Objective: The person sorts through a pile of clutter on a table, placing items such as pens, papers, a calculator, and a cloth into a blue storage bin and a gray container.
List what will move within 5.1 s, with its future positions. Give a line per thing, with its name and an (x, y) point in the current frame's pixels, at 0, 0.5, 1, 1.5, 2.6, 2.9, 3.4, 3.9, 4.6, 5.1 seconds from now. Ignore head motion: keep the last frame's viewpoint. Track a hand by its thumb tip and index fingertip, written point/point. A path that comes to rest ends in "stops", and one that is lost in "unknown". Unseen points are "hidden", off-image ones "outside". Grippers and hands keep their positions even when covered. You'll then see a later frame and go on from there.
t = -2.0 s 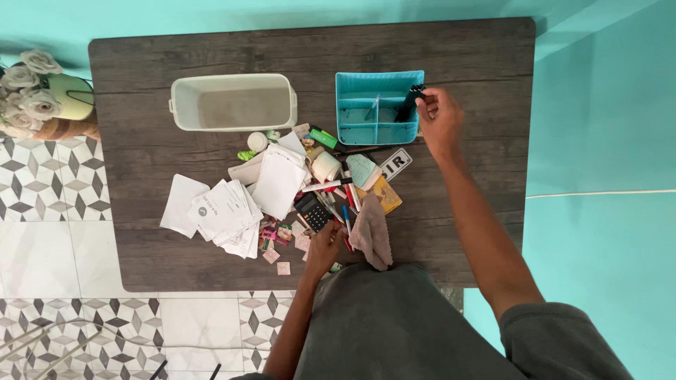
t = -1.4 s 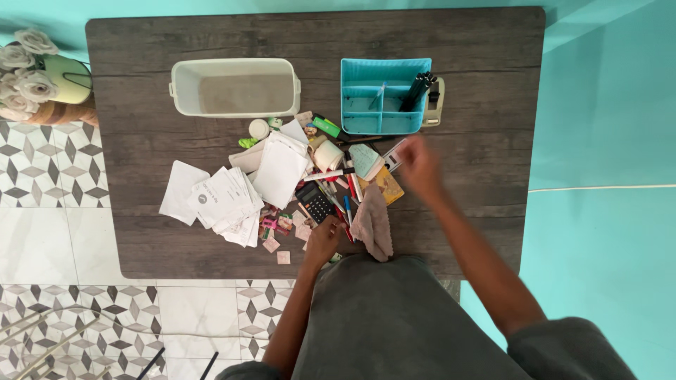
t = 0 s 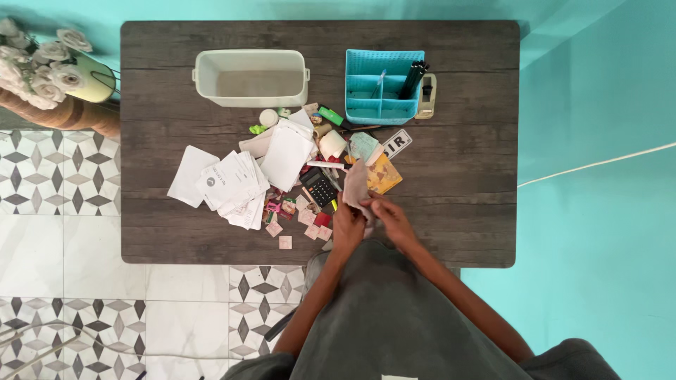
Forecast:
pink and green cloth: (357, 190) (381, 187) (360, 195) (329, 192) (325, 182) (305, 187) (290, 219) (317, 216) (322, 199) (329, 196)
left hand: (360, 213)/(344, 192) (381, 242)/(373, 221) (353, 260)/(351, 226) (299, 238)/(298, 224) (296, 241)/(292, 235) (289, 238)/(282, 233) (273, 238)/(256, 195) (275, 239)/(279, 232) (304, 231)/(316, 222) (296, 240)/(300, 238)
right hand: (376, 204)/(364, 203) (395, 176)/(401, 163) (375, 190)/(363, 185) (341, 190)/(330, 187) (341, 179)/(332, 174) (316, 185)/(308, 179) (287, 222)/(285, 217) (323, 218)/(321, 220) (340, 211)/(333, 191) (343, 198)/(338, 193)

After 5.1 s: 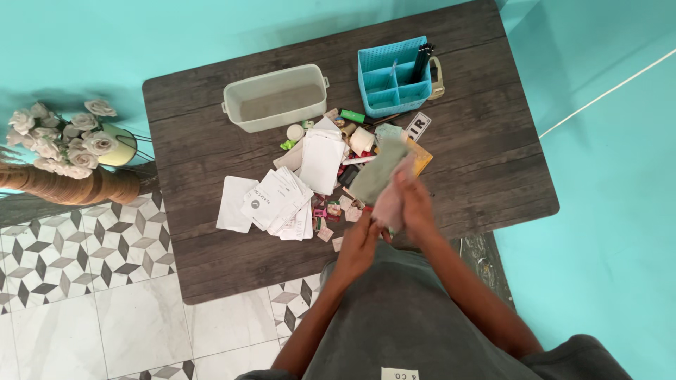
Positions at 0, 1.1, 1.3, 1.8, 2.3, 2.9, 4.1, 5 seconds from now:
pink and green cloth: (387, 184) (391, 197) (430, 172) (454, 165) (451, 191) (436, 188) (413, 178) (413, 178)
white marker with printed label: hidden (412, 167) (415, 211) (442, 201) (442, 194) (410, 152) (411, 84) (413, 85)
left hand: (378, 222)/(379, 221) (382, 224)/(386, 206) (412, 221)/(412, 220) (439, 212)/(431, 213) (438, 206)/(428, 200) (399, 182)/(390, 179) (399, 152)/(395, 146) (379, 185)/(374, 179)
right hand: (405, 177)/(394, 179) (400, 189)/(386, 195) (450, 162)/(431, 160) (474, 156)/(455, 156) (449, 170)/(448, 184) (446, 172)/(440, 180) (410, 91)/(412, 80) (409, 148)/(410, 137)

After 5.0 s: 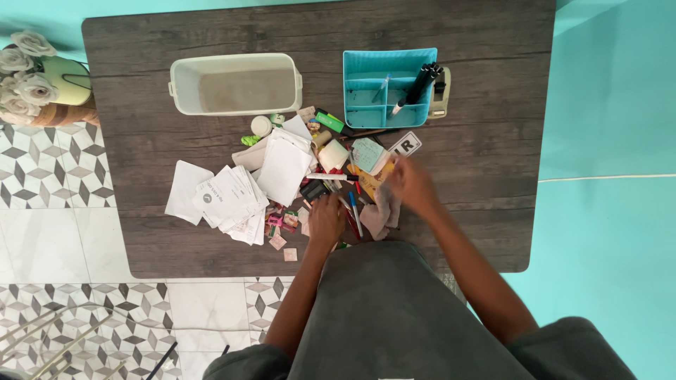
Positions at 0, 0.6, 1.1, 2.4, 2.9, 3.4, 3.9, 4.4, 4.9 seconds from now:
pink and green cloth: (380, 214) (385, 214) (377, 221) (293, 267) (313, 277) (338, 268) (310, 273) (311, 270) (323, 288)
white marker with black cap: (332, 176) (342, 185) (388, 215) (266, 248) (288, 282) (308, 289) (308, 247) (318, 239) (308, 318)
left hand: (343, 206)/(339, 197) (338, 193)/(338, 182) (376, 255)/(377, 245) (286, 305)/(246, 284) (281, 294)/(282, 281) (298, 303)/(308, 297) (288, 289)/(293, 273) (300, 296)/(302, 282) (317, 332)/(304, 314)
right hand: (388, 176)/(393, 161) (389, 226)/(394, 210) (392, 217)/(402, 195) (294, 280)/(303, 268) (329, 279)/(332, 257) (373, 269)/(362, 237) (317, 271)/(318, 246) (318, 267)/(323, 245) (324, 280)/(319, 260)

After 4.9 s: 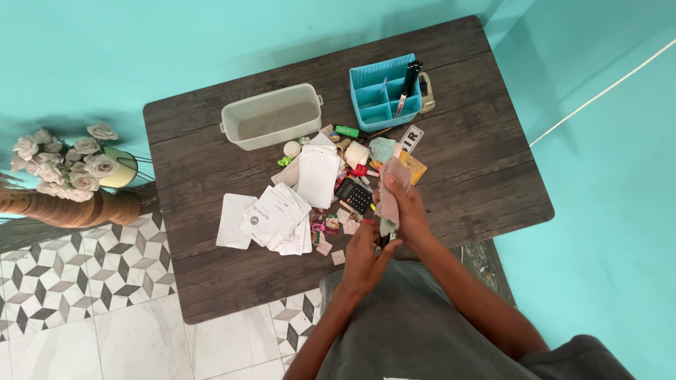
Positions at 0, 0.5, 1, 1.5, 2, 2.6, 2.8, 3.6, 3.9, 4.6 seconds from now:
pink and green cloth: (392, 192) (406, 191) (394, 203) (387, 203) (399, 187) (394, 214) (411, 201) (432, 191) (452, 157) (436, 199)
white marker with black cap: (386, 234) (398, 235) (399, 242) (392, 242) (396, 226) (389, 184) (404, 186) (416, 182) (427, 193) (372, 131)
left hand: (398, 242)/(382, 232) (401, 258)/(396, 255) (397, 251)/(389, 239) (395, 252)/(383, 234) (396, 250)/(386, 244) (381, 223)/(378, 221) (401, 231)/(395, 223) (422, 206)/(415, 203) (431, 204)/(424, 205) (381, 113)/(377, 104)
right hand: (392, 180)/(380, 184) (410, 172)/(394, 180) (402, 190)/(386, 197) (395, 195)/(380, 200) (406, 192)/(394, 196) (395, 220)/(385, 223) (407, 200)/(395, 209) (425, 194)/(414, 199) (443, 160)/(434, 160) (438, 207)/(439, 187)

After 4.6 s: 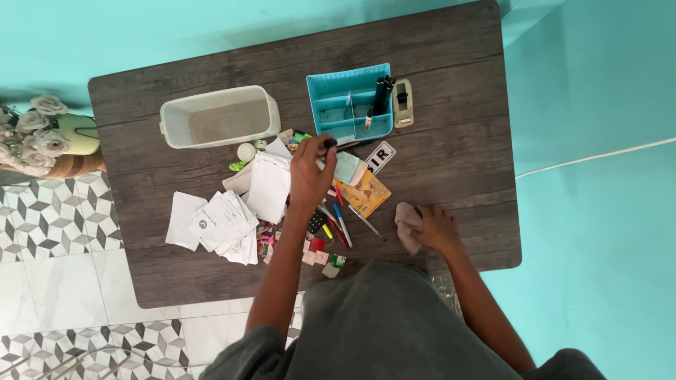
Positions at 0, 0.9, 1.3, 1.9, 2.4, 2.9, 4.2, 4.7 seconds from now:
pink and green cloth: (408, 226) (406, 216) (406, 216) (406, 216) (404, 221) (405, 239) (308, 261) (281, 284)
white marker with black cap: (339, 142) (357, 114) (354, 116) (354, 125) stops
gray pen: (328, 215) (328, 215) (328, 215) (328, 215) (328, 215) (314, 225) (314, 288) (291, 297)
yellow highlighter pen: (326, 230) (326, 230) (326, 230) (326, 230) (326, 230) (308, 220) (272, 265) (272, 265)
left hand: (333, 149)/(330, 135) (357, 122)/(353, 115) (354, 125)/(352, 119) (335, 141)/(330, 124) (311, 232)/(304, 222) (319, 239)/(318, 229) (320, 293)/(317, 286) (295, 302)/(300, 292)
right hand: (410, 231)/(420, 205) (367, 129)/(367, 107) (359, 125)/(360, 115) (367, 131)/(372, 110) (394, 237)/(397, 226) (405, 250)/(408, 230) (324, 244)/(324, 233) (303, 261)/(308, 243)

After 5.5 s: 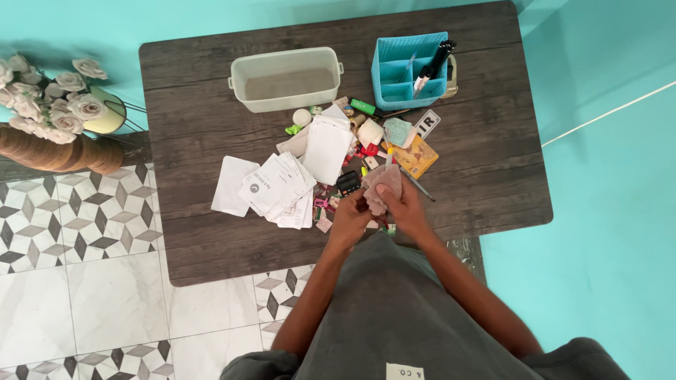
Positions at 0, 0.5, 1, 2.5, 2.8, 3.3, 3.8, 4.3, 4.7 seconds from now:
pink and green cloth: (381, 187) (391, 176) (378, 224) (406, 181) (419, 174) (428, 167) (449, 164) (411, 179) (462, 156)
gray pen: (389, 161) (390, 206) hidden (401, 209) (406, 205) (412, 207) (431, 210) (413, 218) (420, 216)
left hand: (381, 206)/(381, 193) (392, 214)/(388, 212) (364, 201)/(363, 195) (403, 215)/(398, 212) (403, 218)/(396, 217) (412, 225)/(403, 220) (426, 243)/(416, 233) (419, 236)/(406, 227) (408, 245)/(402, 240)
right hand: (383, 185)/(380, 177) (389, 179)/(385, 170) (374, 223)/(375, 215) (413, 173)/(400, 180) (426, 168)/(407, 174) (436, 163)/(417, 169) (460, 157)/(440, 159) (421, 180)/(400, 186) (467, 155)/(450, 153)

